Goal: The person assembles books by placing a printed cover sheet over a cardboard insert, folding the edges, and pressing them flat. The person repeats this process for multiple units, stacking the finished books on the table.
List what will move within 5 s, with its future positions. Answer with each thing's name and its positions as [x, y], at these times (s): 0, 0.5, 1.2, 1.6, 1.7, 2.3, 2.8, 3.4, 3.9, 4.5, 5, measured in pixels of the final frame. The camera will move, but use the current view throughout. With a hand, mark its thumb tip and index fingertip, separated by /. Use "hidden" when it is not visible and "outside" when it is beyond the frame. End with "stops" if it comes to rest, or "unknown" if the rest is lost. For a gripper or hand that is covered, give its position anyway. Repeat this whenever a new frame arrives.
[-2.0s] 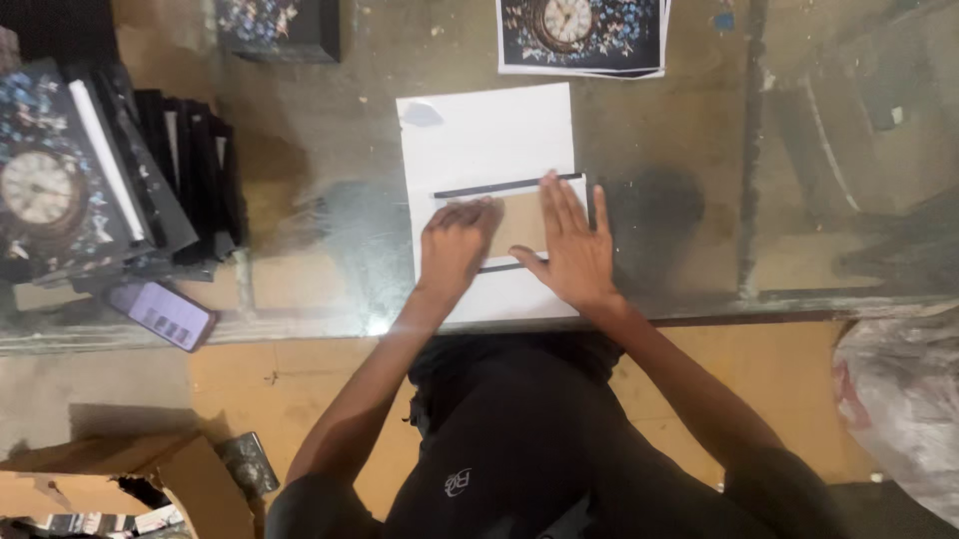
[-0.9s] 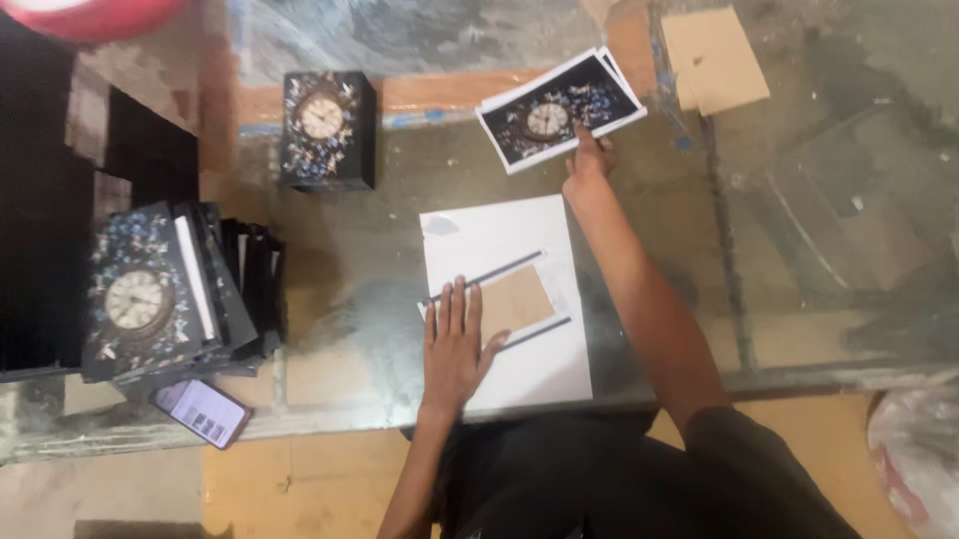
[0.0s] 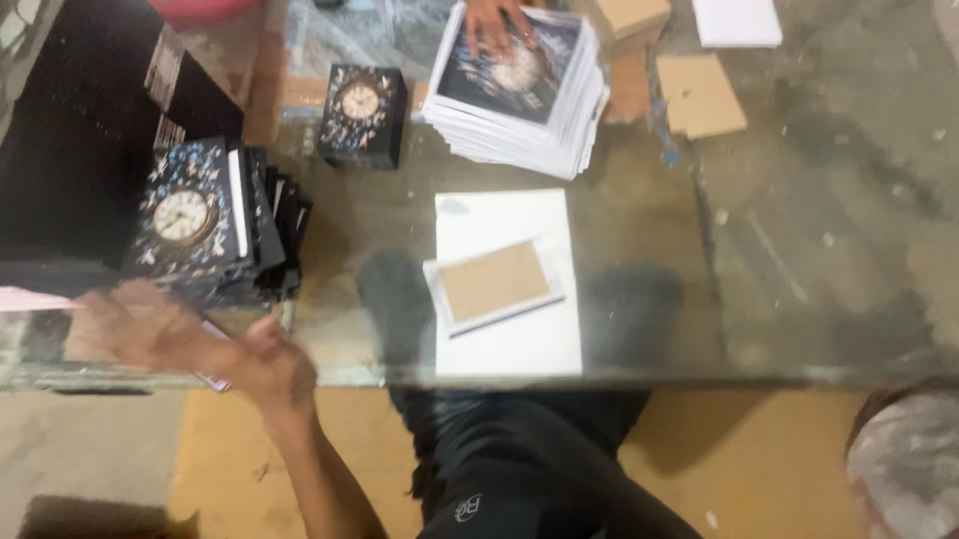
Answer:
printed cover with cardboard insert: [494, 283] [494, 283] [494, 283] [487, 298] [492, 313] [497, 309] [496, 293] [322, 85] [338, 17] [312, 30] [320, 14]
thin bunch of clock-printed sheets: [703, 253] [737, 327] [568, 170] [543, 132] stops
left hand: [260, 330]/[141, 317] [475, 343]/[485, 324] [487, 185]/[477, 164] [479, 158]/[458, 141] [491, 248]/[470, 233] [495, 281]/[493, 276] [356, 266]/[366, 246] [319, 137]/[310, 91] [341, 27]/[352, 15] [319, 19]/[308, 10] outside
right hand: outside/[946, 434] [757, 367]/[743, 333] [540, 333]/[554, 289] [504, 342]/[507, 306] [508, 350]/[513, 319] [525, 319]/[561, 281] [547, 314]/[545, 292] [554, 359]/[579, 335] [570, 369]/[584, 356] [568, 365]/[574, 356] [567, 373]/[577, 363]

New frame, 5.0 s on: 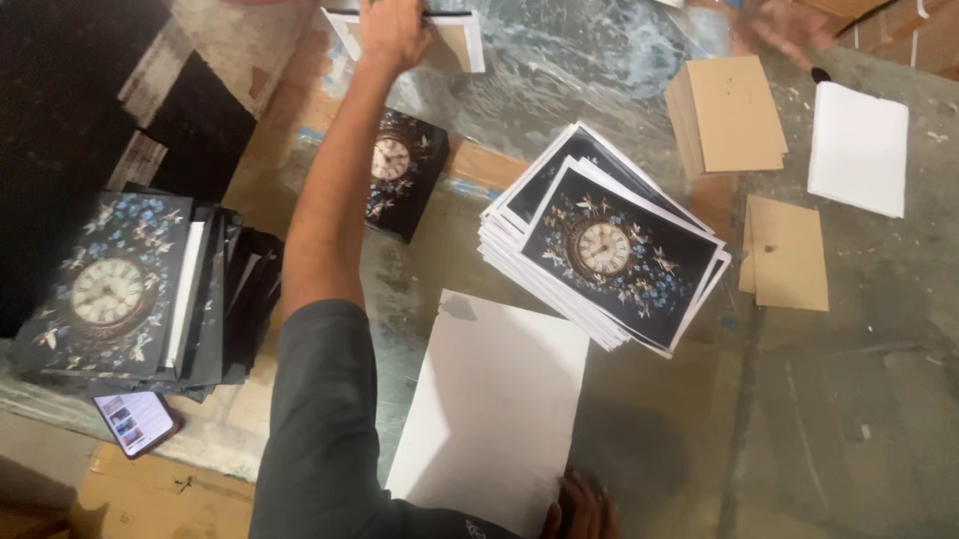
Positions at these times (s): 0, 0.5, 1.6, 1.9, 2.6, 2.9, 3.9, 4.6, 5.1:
printed cover with cardboard insert: [414, 40] [450, 61] [497, 526] [512, 512] [518, 486] [521, 466] [505, 460] [494, 458] [495, 461]
left hand: [423, 24]/[420, 12] [411, 80]/[412, 67] [432, 462]/[455, 392] [466, 481]/[511, 457] [468, 471]/[509, 449] [471, 441]/[502, 420] [480, 447]/[499, 410] [471, 467]/[501, 426] [466, 466]/[495, 427]
right hand: [559, 495]/[571, 483] [563, 497]/[564, 490] [557, 517]/[544, 479] [550, 493]/[536, 455] [557, 456]/[548, 427] [559, 441]/[548, 416] [507, 461]/[518, 409] [503, 470]/[500, 444] [493, 470]/[525, 416]

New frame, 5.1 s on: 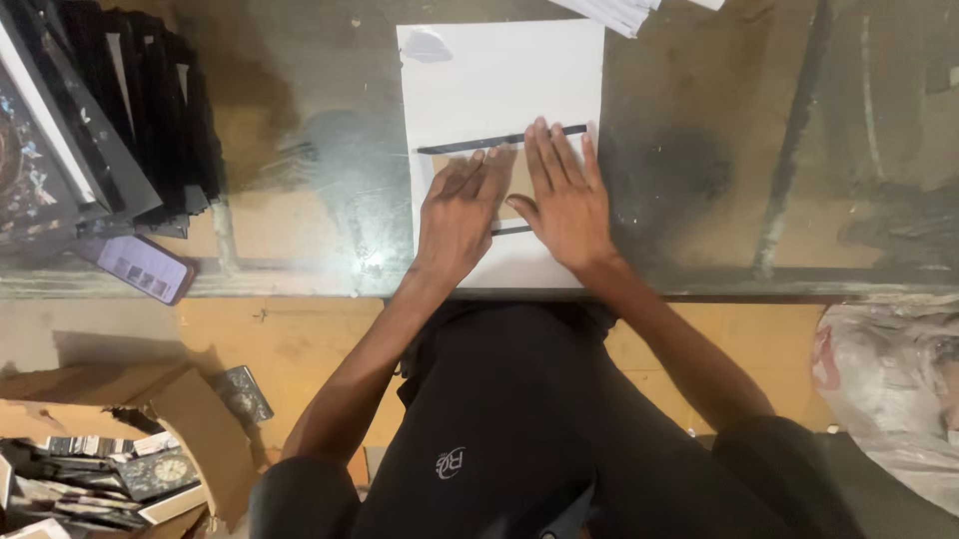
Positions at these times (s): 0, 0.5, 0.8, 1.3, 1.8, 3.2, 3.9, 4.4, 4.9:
left hand: [481, 202]/[501, 148] [490, 211]/[495, 158] [486, 208]/[495, 163] [525, 216]/[480, 149] [496, 210]/[438, 159] [486, 163]/[463, 139] [479, 109]/[514, 118] [474, 106]/[492, 117] [484, 109]/[495, 110]
right hand: [511, 201]/[536, 134] [509, 208]/[541, 129] [522, 216]/[574, 131] [519, 214]/[572, 126] [517, 218]/[570, 136] [501, 242]/[528, 169] [555, 157]/[552, 129] [571, 97]/[557, 112] [572, 99]/[561, 104]

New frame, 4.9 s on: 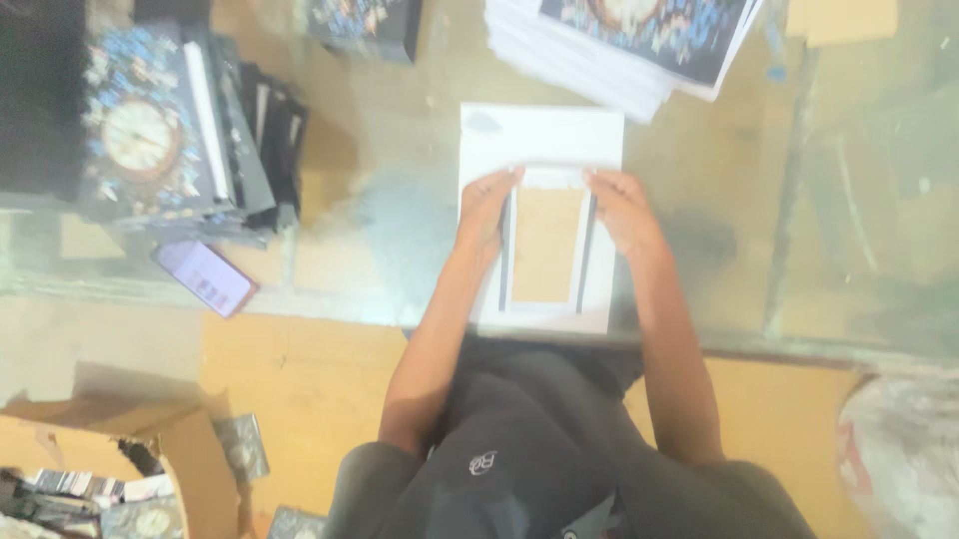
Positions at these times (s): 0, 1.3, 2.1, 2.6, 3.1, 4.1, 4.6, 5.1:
printed cover with cardboard insert: [545, 241] [539, 246] [529, 245] [523, 257] [526, 253] [536, 245] [525, 255] [525, 248]
left hand: [518, 176]/[527, 178] [511, 178]/[525, 190] [499, 190]/[509, 182] [508, 223]/[523, 202] [473, 105]/[476, 112] [492, 149]/[503, 144] [473, 210]/[492, 225] [486, 194]/[504, 203]
right hand: [589, 178]/[579, 183] [569, 185]/[570, 188] [564, 204]/[559, 183] [553, 220]/[559, 196] [531, 253]/[537, 197] [560, 209]/[577, 182] [562, 207]/[560, 210] [576, 190]/[564, 202]

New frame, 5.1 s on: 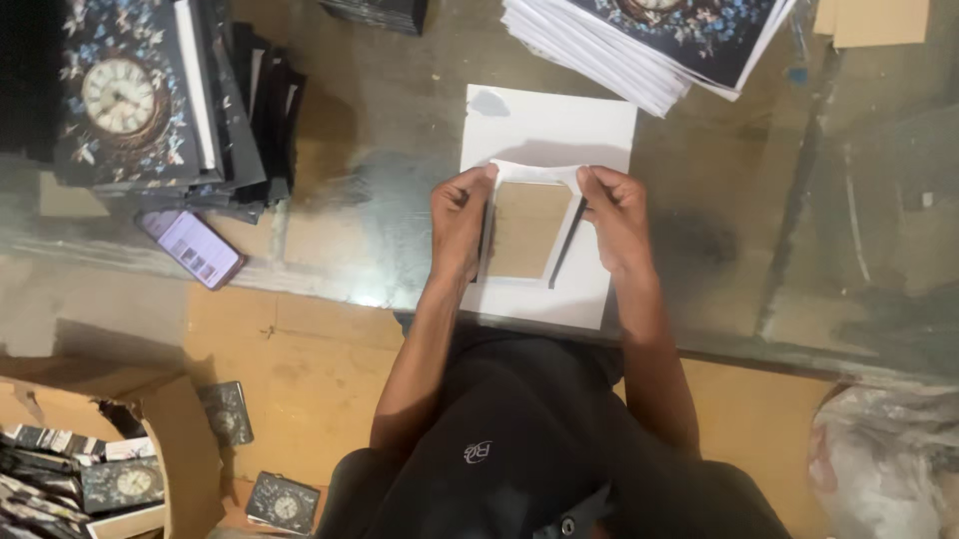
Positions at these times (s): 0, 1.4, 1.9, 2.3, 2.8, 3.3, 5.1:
printed cover with cardboard insert: [527, 226] [531, 223] [531, 226] [528, 220] [529, 222] [530, 209] outside
left hand: [491, 168]/[509, 178] [501, 179]/[514, 168] [499, 177]/[515, 178] [499, 174]/[511, 170] [503, 175]/[506, 168] [482, 240]/[492, 208] outside
right hand: [584, 169]/[570, 181] [602, 171]/[576, 177] [577, 179]/[577, 202] [575, 179]/[568, 177] [571, 179]/[566, 165] [588, 164]/[582, 149] [623, 266]/[661, 247]

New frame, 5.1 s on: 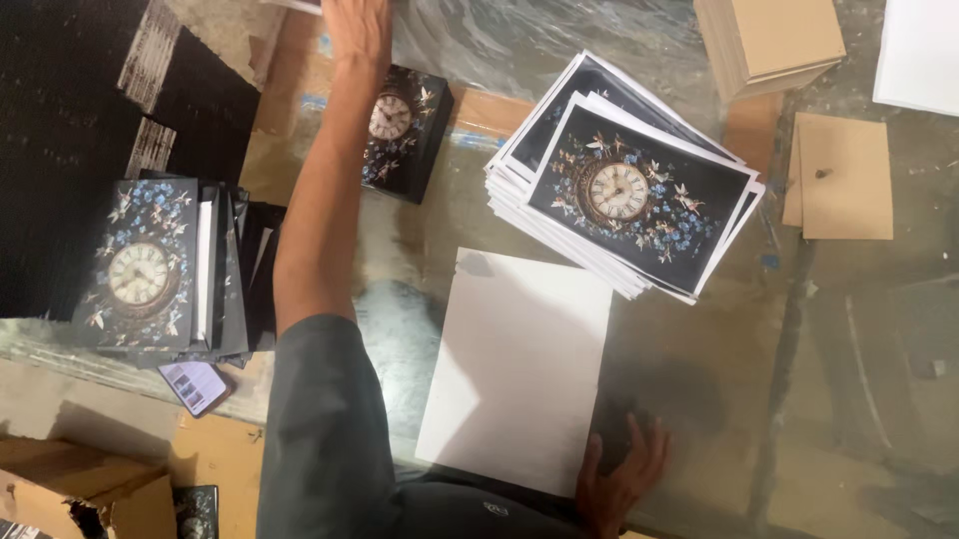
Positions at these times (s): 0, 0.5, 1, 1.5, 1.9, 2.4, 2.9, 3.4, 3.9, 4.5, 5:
printed cover with cardboard insert: [304, 4] [366, 114] [438, 239] [520, 385] [501, 436] [502, 421] [503, 406] [504, 397] [504, 391] stops
right hand: [595, 434]/[633, 419] [595, 435]/[633, 420] [598, 437]/[628, 422] [596, 392]/[591, 347] [529, 416]/[533, 377] [526, 402]/[528, 366] [539, 375]/[550, 337] [536, 370]/[547, 336] stops

